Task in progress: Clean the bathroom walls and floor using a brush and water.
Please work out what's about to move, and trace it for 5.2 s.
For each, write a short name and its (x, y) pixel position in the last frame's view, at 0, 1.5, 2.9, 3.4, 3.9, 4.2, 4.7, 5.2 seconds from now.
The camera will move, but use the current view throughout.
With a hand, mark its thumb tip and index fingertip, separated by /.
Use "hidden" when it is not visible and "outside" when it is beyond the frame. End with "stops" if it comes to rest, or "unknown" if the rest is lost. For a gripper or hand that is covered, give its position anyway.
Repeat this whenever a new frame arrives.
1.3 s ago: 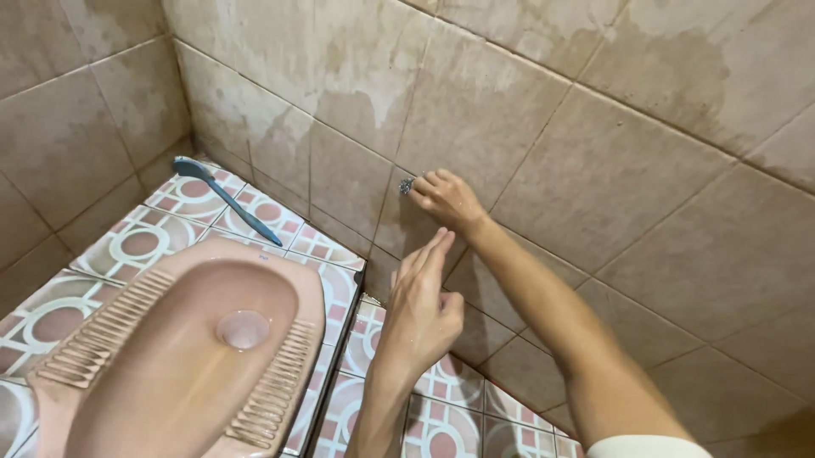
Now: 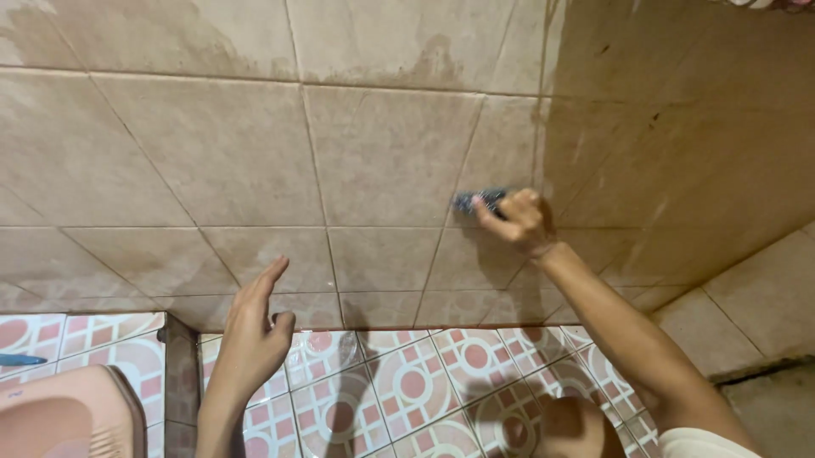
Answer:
steel wool scrubber: (480, 202) (662, 136) (686, 208) outside hidden hidden hidden hidden
left hand: (283, 316)/(281, 258) (454, 325)/(465, 295) (564, 342)/(563, 314) outside unknown
right hand: (489, 204)/(476, 199) (660, 137)/(662, 140) (699, 201)/(696, 203) outside unknown

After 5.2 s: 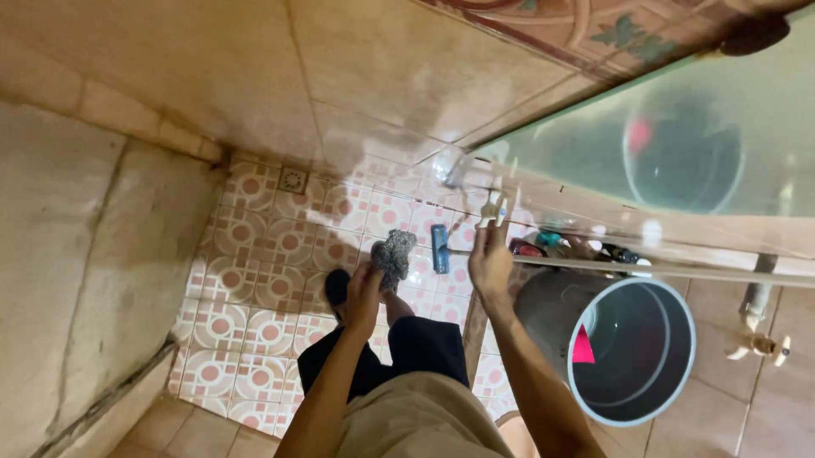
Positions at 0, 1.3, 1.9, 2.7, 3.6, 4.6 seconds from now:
steel wool scrubber: (393, 256) (419, 223) (418, 215) (424, 218) (419, 223) (429, 213)
left hand: (381, 271)/(383, 265) (434, 238)/(424, 230) (427, 225)/(426, 221) (433, 232)/(434, 228) (430, 237)/(429, 232) (431, 219)/(427, 214)
right hand: (478, 228)/(480, 233) (453, 222)/(444, 223) (454, 221)/(445, 224) (450, 222)/(439, 225) (445, 223)/(438, 222) (459, 219)/(456, 215)

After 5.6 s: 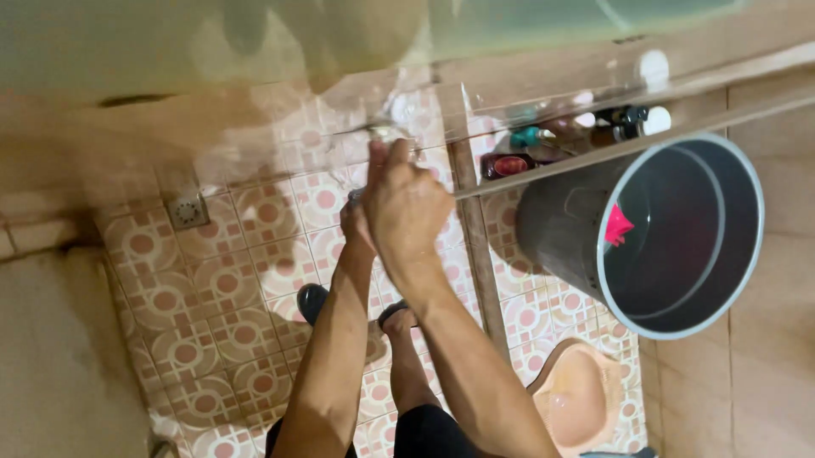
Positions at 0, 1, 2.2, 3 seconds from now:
steel wool scrubber: (357, 197) (511, 296) (508, 219) (508, 219)
long-handled blue floor brush: (611, 151) (532, 154) (452, 226) (533, 219)
white plastic tap: (392, 142) (405, 170) hidden hidden
left hand: (376, 200)/(366, 197) (614, 185)/(603, 138) (677, 379)/(653, 381) (720, 435)/(677, 417)
right hand: (380, 147)/(393, 163) (518, 285)/(512, 285) (544, 389)/(526, 378) outside

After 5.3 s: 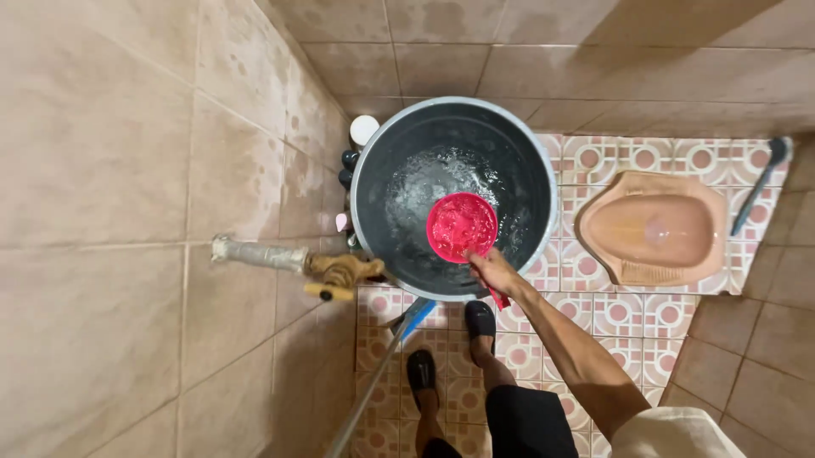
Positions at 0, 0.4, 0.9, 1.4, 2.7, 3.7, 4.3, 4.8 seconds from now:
long-handled blue floor brush: (372, 379) (410, 370) (399, 388) outside outside outside outside outside
pink water dipper: (461, 229) (504, 347) outside outside outside outside outside outside
left hand: (305, 441)/(310, 450) (427, 385)/(422, 382) (444, 396)/(444, 389) outside outside outside outside outside
right hand: (467, 254)/(475, 273) (475, 356)/(472, 384) (563, 453)/outside outside outside outside outside outside

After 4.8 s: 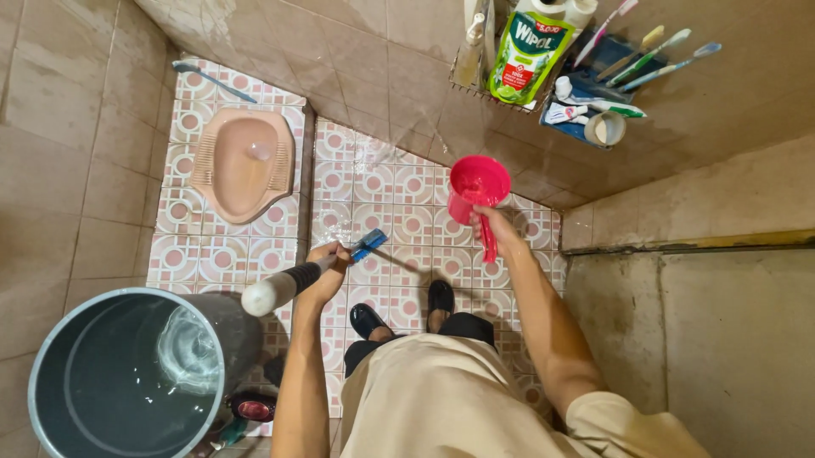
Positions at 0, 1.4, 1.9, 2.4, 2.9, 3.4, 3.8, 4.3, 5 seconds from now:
long-handled blue floor brush: (318, 267) (302, 274) (329, 300) (308, 274) (310, 297) (346, 279) (373, 263) (515, 255) (458, 296)
pink water dipper: (479, 188) (522, 270) (535, 221) (553, 258) (539, 308) (603, 228) (563, 335) (613, 243) (574, 360)
left hand: (347, 249)/(351, 259) (344, 252)/(342, 266) (360, 270)/(363, 281) (346, 255)/(349, 266) (351, 271)/(354, 280) (379, 261)/(385, 266) (404, 254)/(410, 259) (545, 261)/(544, 265) (490, 277)/(493, 280)
right hand: (474, 208)/(474, 216) (517, 283)/(519, 289) (528, 226)/(530, 229) (549, 270)/(544, 276) (534, 297)/(536, 299) (595, 246)/(589, 247) (554, 333)/(554, 337) (604, 243)/(604, 246) (558, 348)/(557, 345)

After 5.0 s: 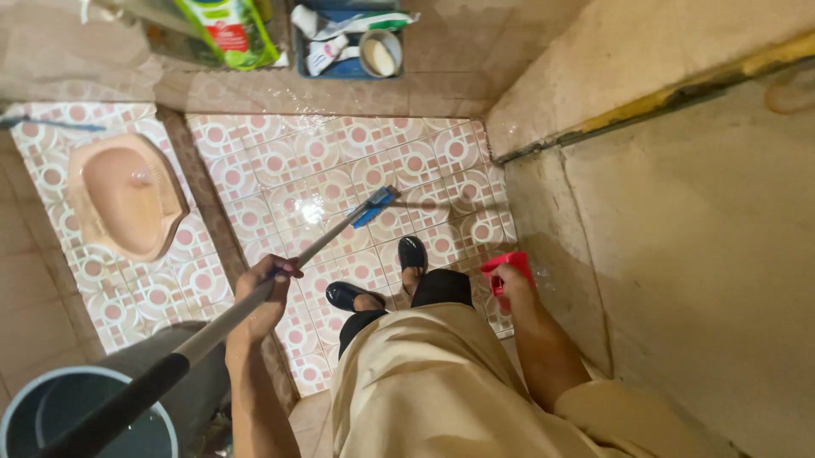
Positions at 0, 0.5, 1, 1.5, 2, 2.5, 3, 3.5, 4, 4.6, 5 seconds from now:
long-handled blue floor brush: (242, 309) (186, 430) outside outside outside outside outside outside outside outside outside
pink water dipper: (508, 274) (467, 172) (439, 223) (201, 314) (114, 404) (45, 454) (81, 405) (105, 379) (125, 332) (136, 294) outside
left hand: (286, 269)/(294, 269) (207, 378)/(209, 371) outside outside outside outside outside outside outside outside outside
right hand: (489, 266)/(488, 264) (449, 177)/(450, 176) (422, 233)/(419, 233) (233, 323)/(245, 318) (143, 398)/(153, 387) (85, 444)/(88, 434) (116, 393)/(121, 385) (134, 362)/(138, 357) (166, 330)/(172, 327) (191, 300)/(191, 292) (93, 445)/(83, 436)

